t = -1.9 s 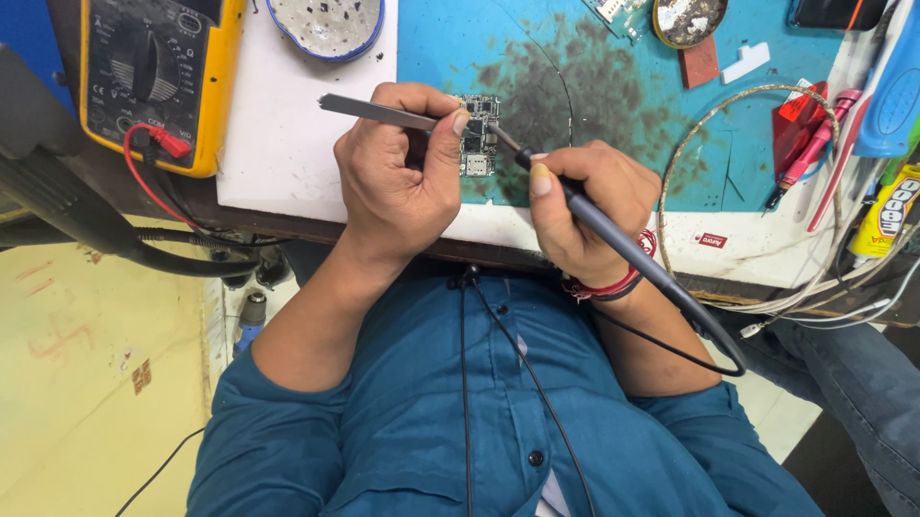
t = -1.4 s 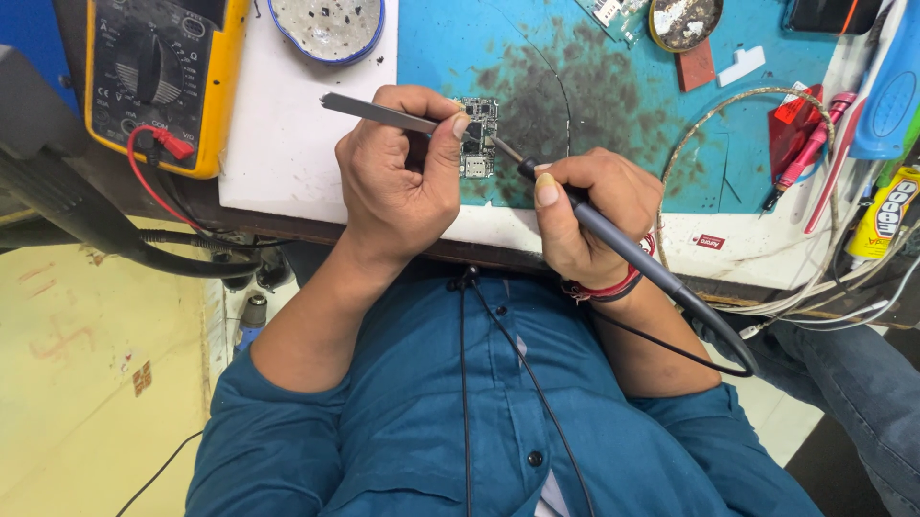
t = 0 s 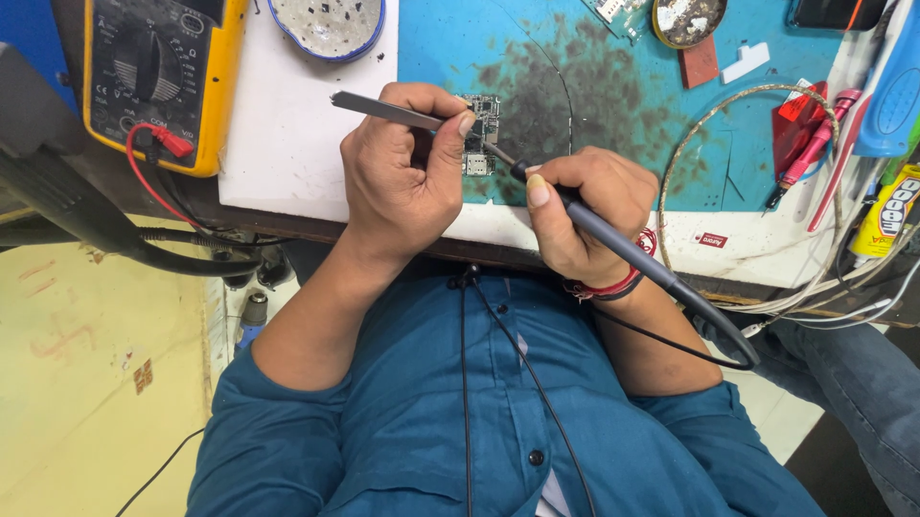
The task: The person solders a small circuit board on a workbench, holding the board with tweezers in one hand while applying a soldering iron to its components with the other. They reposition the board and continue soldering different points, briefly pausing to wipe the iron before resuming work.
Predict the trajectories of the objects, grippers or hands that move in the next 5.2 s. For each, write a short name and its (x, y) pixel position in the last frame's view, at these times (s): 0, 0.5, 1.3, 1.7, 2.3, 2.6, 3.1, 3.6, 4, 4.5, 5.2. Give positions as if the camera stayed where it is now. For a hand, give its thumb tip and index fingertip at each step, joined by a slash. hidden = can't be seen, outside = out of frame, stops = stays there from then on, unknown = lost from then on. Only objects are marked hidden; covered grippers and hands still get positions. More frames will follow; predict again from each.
right hand: (534, 173)/(545, 178) (535, 173)/(544, 178) (520, 187)/(544, 173) (514, 183)/(537, 174) (522, 183)/(536, 178) (530, 178)/(541, 177) stops

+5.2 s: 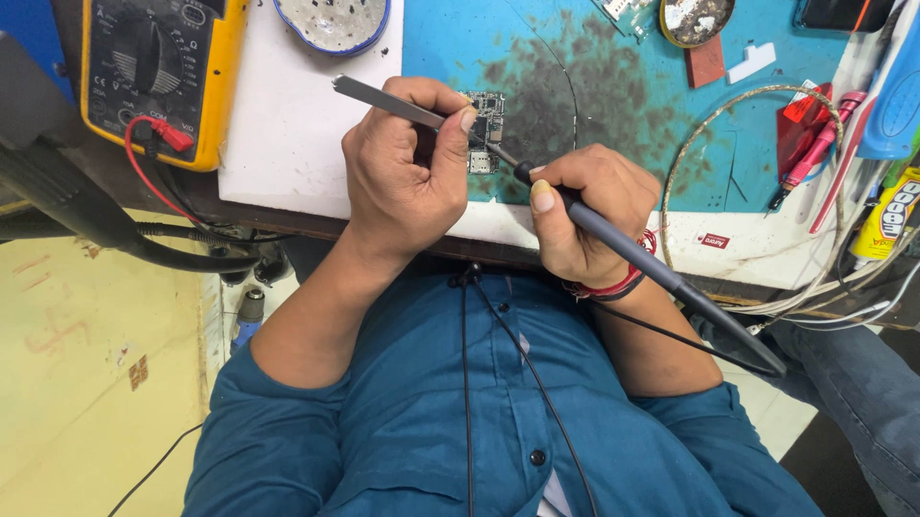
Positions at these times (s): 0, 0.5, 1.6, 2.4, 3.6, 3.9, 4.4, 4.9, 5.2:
small circuit board: (483, 132) (483, 132) (482, 132) (483, 132) (482, 130) (477, 122) (500, 91) (499, 107) (500, 113)
metal tweezers: (407, 111) (406, 111) (404, 111) (405, 111) (396, 105) (342, 95) (353, 85) (402, 108) (412, 121)
grey soldering iron: (609, 234) (611, 234) (608, 235) (609, 234) (598, 214) (524, 158) (540, 136) (623, 201) (622, 217)
left hand: (468, 106)/(456, 110) (466, 106)/(457, 110) (466, 106)/(454, 110) (466, 107)/(454, 108) (460, 101)/(447, 102) (409, 80)/(389, 74) (426, 79)/(403, 70) (471, 102)/(460, 89) (473, 115)/(463, 106)
right hand: (538, 179)/(548, 180) (538, 179)/(548, 181) (537, 177)/(548, 182) (538, 176)/(548, 181) (541, 162)/(549, 144) (486, 171)/(508, 95) (479, 117)/(552, 45) (583, 163)/(588, 138) (568, 166)/(569, 167)

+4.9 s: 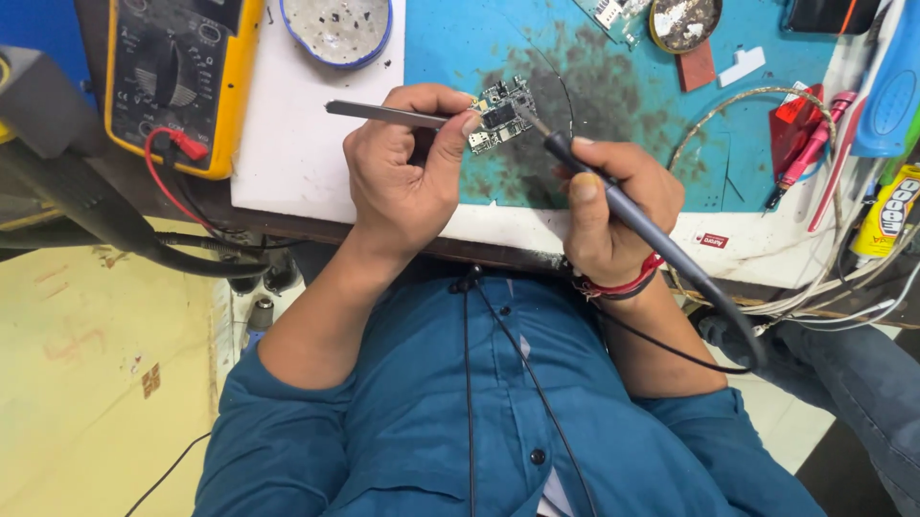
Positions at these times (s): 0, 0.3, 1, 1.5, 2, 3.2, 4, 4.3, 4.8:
metal tweezers: (405, 118) (415, 130) stops
grey soldering iron: (621, 204) (621, 220) (613, 226) (610, 225) (614, 223) (591, 198) (610, 227) stops
left hand: (471, 111)/(461, 99) (474, 124)/(464, 115) stops
right hand: (581, 168)/(586, 143) (566, 171)/(568, 172) (556, 171)/(564, 174) (552, 174)/(560, 176) (556, 170)/(563, 172) (548, 168)/(575, 147) (550, 177)/(561, 173) stops

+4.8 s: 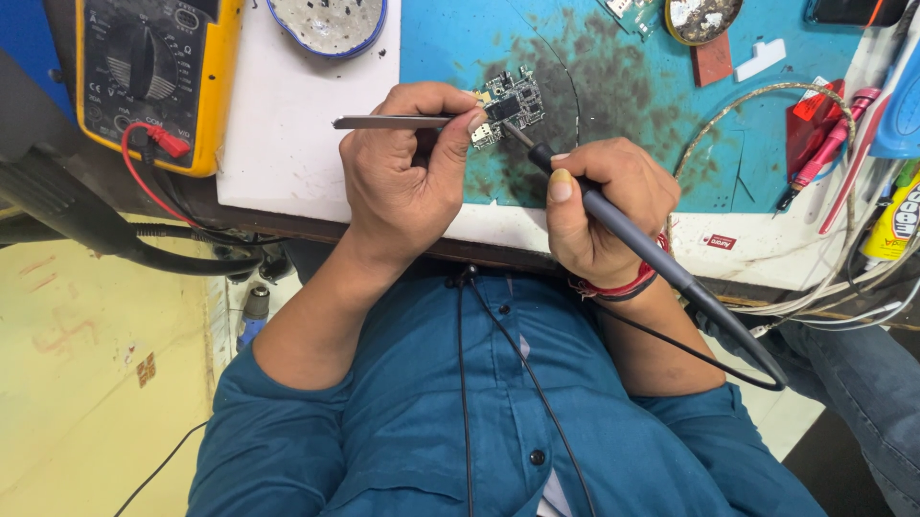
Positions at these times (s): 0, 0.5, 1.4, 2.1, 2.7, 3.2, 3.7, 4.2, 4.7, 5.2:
small circuit board: (506, 108) (505, 108) (503, 109) (504, 109) (505, 107) (508, 88) (508, 88) (503, 91) (504, 102) (506, 108)
metal tweezers: (411, 122) (411, 122) (411, 121) (413, 122) (403, 118) (399, 112) (407, 201) (407, 121) (418, 133) (421, 139)
grey soldering iron: (617, 224) (617, 224) (618, 223) (614, 223) (643, 211) (649, 202) (657, 191) (664, 181) (629, 213) (616, 216)
left hand: (477, 109)/(464, 103) (476, 111)/(465, 104) (475, 111)/(465, 104) (476, 111)/(466, 105) (472, 107)/(462, 97) (463, 100)/(448, 91) (452, 160)/(444, 142) (479, 109)/(470, 97) (478, 119)/(471, 111) (478, 122)/(472, 116)
right hand: (556, 167)/(566, 168) (557, 167)/(568, 168) (559, 165)/(569, 165) (556, 165)/(566, 166) (580, 158)/(588, 135) unknown

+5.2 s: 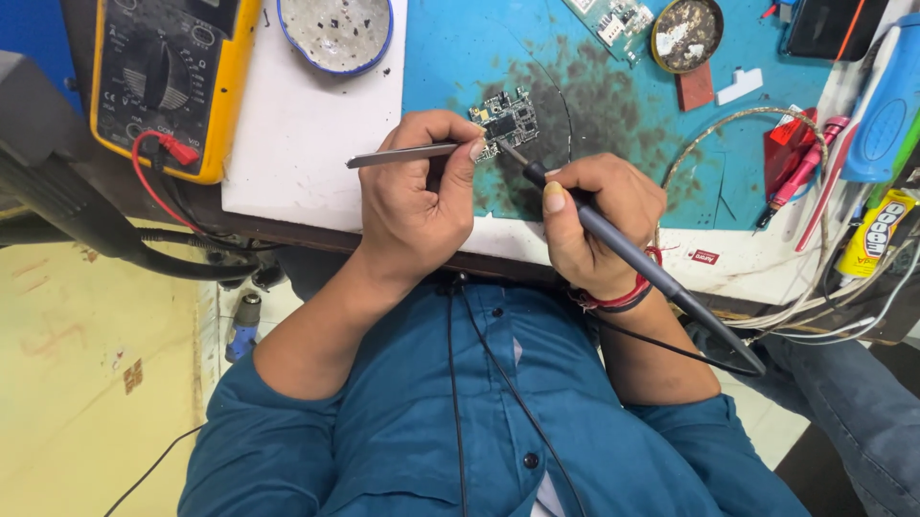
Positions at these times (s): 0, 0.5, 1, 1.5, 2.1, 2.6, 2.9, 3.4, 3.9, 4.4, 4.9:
grey soldering iron: (607, 231) (605, 230) (606, 230) (604, 193) (609, 209) (622, 222) (618, 222) (615, 222) (618, 221) stops
right hand: (552, 180)/(561, 184) (549, 182)/(560, 185) (550, 181)/(561, 184) (565, 165)/(596, 141) (545, 177)/(583, 160) (553, 180)/(572, 174) (542, 180)/(561, 172) (538, 182)/(558, 174) (543, 178)/(559, 171) (543, 179)/(560, 170) (549, 174)/(566, 167)

